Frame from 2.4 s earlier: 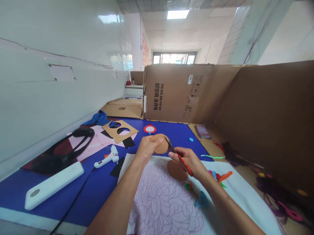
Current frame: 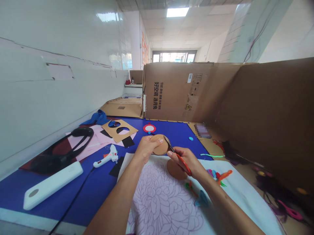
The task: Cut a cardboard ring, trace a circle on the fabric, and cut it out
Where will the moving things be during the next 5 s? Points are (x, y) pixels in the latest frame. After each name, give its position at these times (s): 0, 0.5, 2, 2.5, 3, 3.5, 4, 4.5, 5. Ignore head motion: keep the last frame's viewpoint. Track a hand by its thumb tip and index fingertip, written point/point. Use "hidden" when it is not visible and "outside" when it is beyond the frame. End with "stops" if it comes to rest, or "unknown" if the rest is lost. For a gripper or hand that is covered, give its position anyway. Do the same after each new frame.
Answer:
right hand: (164, 154)/(175, 160) (165, 154)/(174, 160) (168, 148)/(175, 156) stops

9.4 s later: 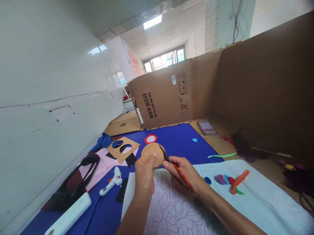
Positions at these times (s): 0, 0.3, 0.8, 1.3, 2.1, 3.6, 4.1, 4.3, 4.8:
right hand: (160, 165)/(170, 171) (159, 165)/(170, 171) (162, 164)/(173, 170) (163, 164)/(176, 169) (164, 165)/(175, 169) (162, 164)/(174, 171) (162, 165)/(174, 171) (163, 166)/(177, 170) (164, 167)/(178, 170)

